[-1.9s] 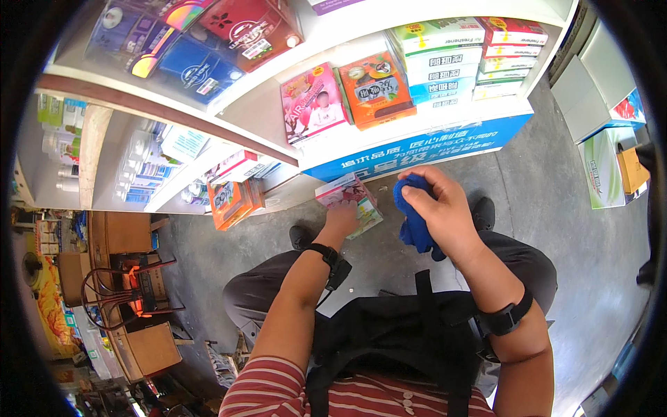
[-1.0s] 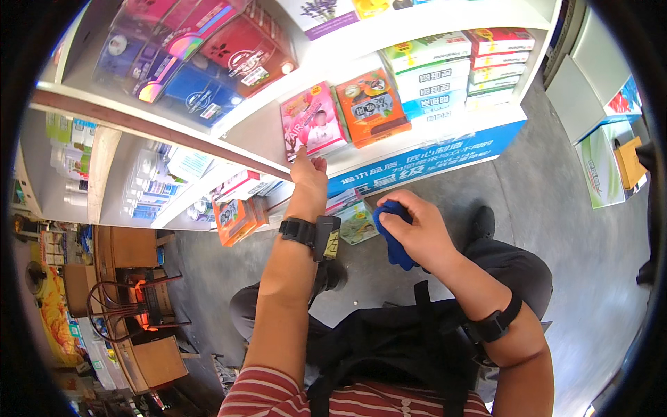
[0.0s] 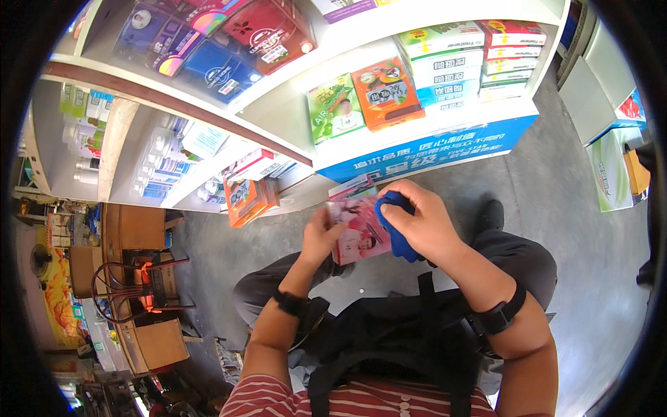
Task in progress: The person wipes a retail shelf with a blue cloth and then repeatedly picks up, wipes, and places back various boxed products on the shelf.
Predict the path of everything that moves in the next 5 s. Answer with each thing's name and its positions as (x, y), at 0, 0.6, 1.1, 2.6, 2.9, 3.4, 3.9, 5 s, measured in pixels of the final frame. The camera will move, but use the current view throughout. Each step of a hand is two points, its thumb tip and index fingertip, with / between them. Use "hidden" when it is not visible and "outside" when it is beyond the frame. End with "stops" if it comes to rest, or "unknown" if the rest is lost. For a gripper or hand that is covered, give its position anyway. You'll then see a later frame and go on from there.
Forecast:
blue cloth: (398, 225) (399, 226) (395, 226) (402, 232) (406, 243) (391, 256) (363, 284) (344, 158)
green air freshener box: (335, 107) (335, 107) (335, 107) (319, 225) (324, 237) (309, 216) (289, 214) (312, 248)
left hand: (347, 222)/(339, 212) (375, 219)/(373, 208) (321, 141)/(325, 145) (297, 253)/(295, 238) (302, 240)/(297, 220) (267, 258)/(303, 210) (326, 238)/(322, 213) (340, 260)/(347, 247)
right hand: (385, 209)/(386, 197) (385, 212)/(386, 199) (382, 215)/(383, 202) (374, 200)/(374, 168) (380, 211)/(382, 197) (391, 210)/(387, 206) (358, 246)/(363, 236) (333, 137)/(326, 110)

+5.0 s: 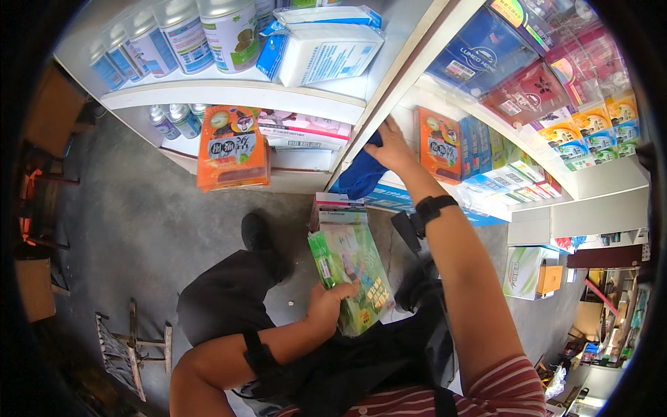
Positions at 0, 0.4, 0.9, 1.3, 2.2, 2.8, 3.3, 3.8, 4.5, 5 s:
blue cloth: (362, 173) (360, 178) (367, 175) (379, 169) (365, 209) (416, 206) (452, 255) (444, 278) (418, 257) (412, 257)
green air freshener box: (352, 275) (360, 299) (364, 296) (375, 300) (388, 303) (387, 294) (390, 228) (385, 209) (376, 189) (369, 187)
left hand: (353, 289)/(355, 274) (359, 309)/(361, 302) (367, 309)/(367, 300) (378, 311)/(376, 303) (389, 314)/(389, 305) (392, 305)/(392, 297) (403, 245)/(403, 221) (394, 213)/(404, 203) (382, 189)/(397, 184) (370, 207)/(366, 208)
right hand: (366, 147)/(374, 117) (361, 189)/(360, 166) (371, 121)/(374, 103) (390, 131)/(402, 117) (381, 187)/(368, 168) (430, 211)/(421, 194) (471, 247)/(469, 224) (457, 243)/(440, 234) (439, 219)/(421, 217) (427, 218)/(413, 220)

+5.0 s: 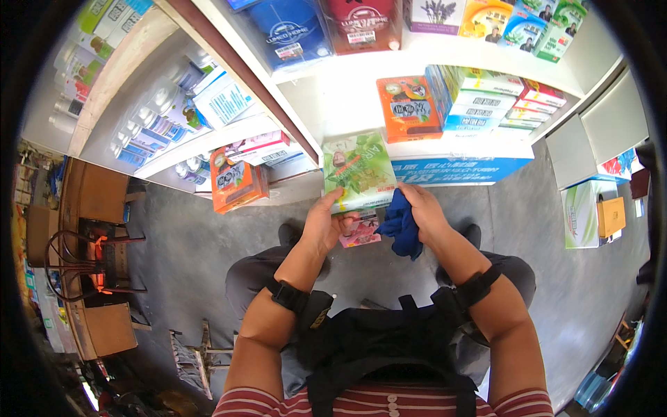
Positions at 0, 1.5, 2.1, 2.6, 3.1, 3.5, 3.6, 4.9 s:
blue cloth: (402, 224) (365, 158) (379, 149) (427, 209) (416, 214) (426, 238) (427, 238) (438, 242)
green air freshener box: (359, 171) (348, 237) (360, 234) (355, 237) (349, 162) (352, 142) (352, 137) (351, 114)
left hand: (340, 187)/(346, 190) (362, 263)/(360, 271) (374, 259)/(371, 266) (369, 252)/(365, 256) (341, 184)/(341, 185) (325, 165)/(331, 169) (324, 161)/(330, 164) (348, 130)/(357, 136)
right hand: (402, 181)/(394, 187) (337, 129)/(335, 110) (367, 121)/(364, 103) (432, 198)/(424, 186) (428, 208)/(419, 192) (425, 232)/(414, 215) (427, 233)/(416, 216) (427, 253)/(414, 239)

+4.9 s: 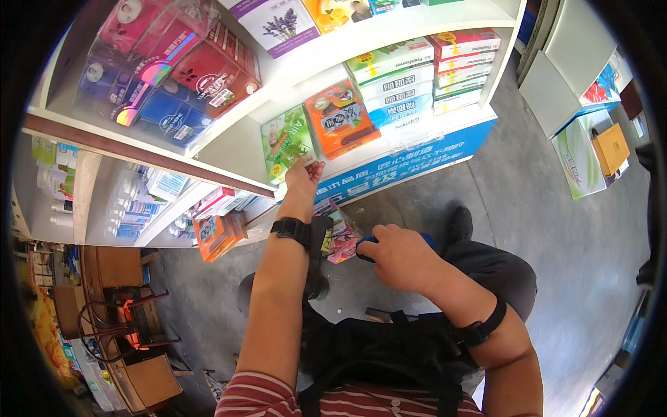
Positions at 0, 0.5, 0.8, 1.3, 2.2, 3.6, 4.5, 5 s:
blue cloth: (391, 248) (401, 247) (416, 241) (411, 245) (379, 251) (364, 238) (361, 138) (395, 193)
orange charcoal box: (341, 119) (341, 119) (340, 119) (339, 116) (306, 192) (274, 234) (265, 240) (267, 241)
left hand: (297, 156)/(309, 159) (310, 156)/(321, 167) (338, 148)/(335, 153) (316, 130)/(318, 133) (279, 224)/(290, 211) (268, 251)/(279, 248) stops
right hand: (380, 263)/(364, 251) (377, 265)/(363, 255) (377, 264)/(362, 256) (371, 267)/(355, 259) (351, 225)/(364, 191) (357, 192)/(359, 199) (357, 161)/(350, 131) (401, 164)/(388, 156)

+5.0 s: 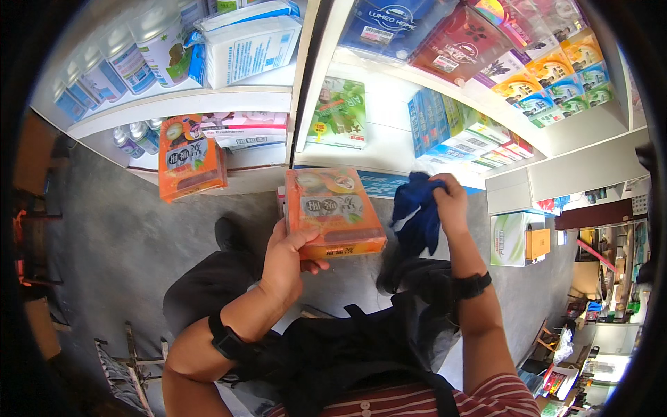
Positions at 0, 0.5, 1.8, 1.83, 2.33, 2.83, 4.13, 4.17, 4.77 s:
blue cloth: (417, 212) (418, 189) (417, 228) (416, 228) (411, 228) (412, 230) (427, 235) (427, 235) (419, 234)
orange charcoal box: (332, 212) (350, 212) (338, 108) (338, 107) (341, 105) (346, 104) (344, 99) stops
left hand: (312, 228)/(310, 221) (328, 226)/(324, 221) (309, 129)/(309, 128) (308, 128)/(306, 127) (346, 138)/(344, 140) (361, 141)/(361, 130) (465, 104)/(448, 99) (463, 104)/(447, 99) (456, 117)/(444, 110)
right hand: (434, 192)/(428, 181) (452, 178)/(451, 165) (436, 213)/(431, 201) (435, 214)/(429, 201) (428, 212)/(422, 201) (428, 214)/(423, 203) (435, 225)/(430, 212) (436, 225)/(431, 213) (430, 224)/(424, 211)

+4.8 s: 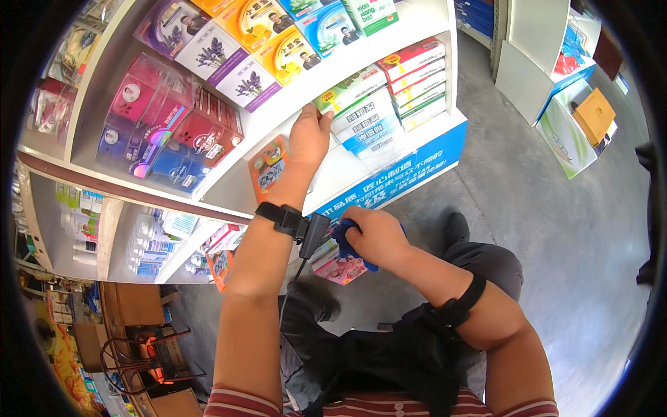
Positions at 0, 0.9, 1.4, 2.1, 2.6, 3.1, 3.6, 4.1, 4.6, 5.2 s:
blue cloth: (350, 243) (354, 210) (331, 247) (327, 237) (309, 222) (339, 252) (374, 238) (372, 228) (370, 238) (360, 249)
green air freshener box: (349, 91) (330, 140) (296, 188) (274, 189) (267, 178) (268, 172) stops
yellow and black box: (361, 112) (361, 112) (361, 112) (361, 112) (361, 112) (361, 112) (353, 101) (356, 103) (338, 132) (260, 182)
left hand: (330, 112)/(318, 118) (318, 202)/(315, 199) (304, 217)/(310, 214) (274, 218)/(277, 216) (280, 202)/(281, 195) (313, 192)/(317, 187) (330, 108)/(330, 114) (350, 126)/(344, 126) (314, 164)/(314, 160) (250, 217)/(253, 212)
right hand: (354, 228)/(347, 220) (356, 146)/(353, 146) (319, 198)/(319, 194) (312, 205)/(322, 196) (293, 202)/(305, 170) (322, 221)/(319, 210) (359, 202)/(354, 193) (361, 193)/(356, 188) (354, 203)/(348, 201) (345, 225)/(339, 224)

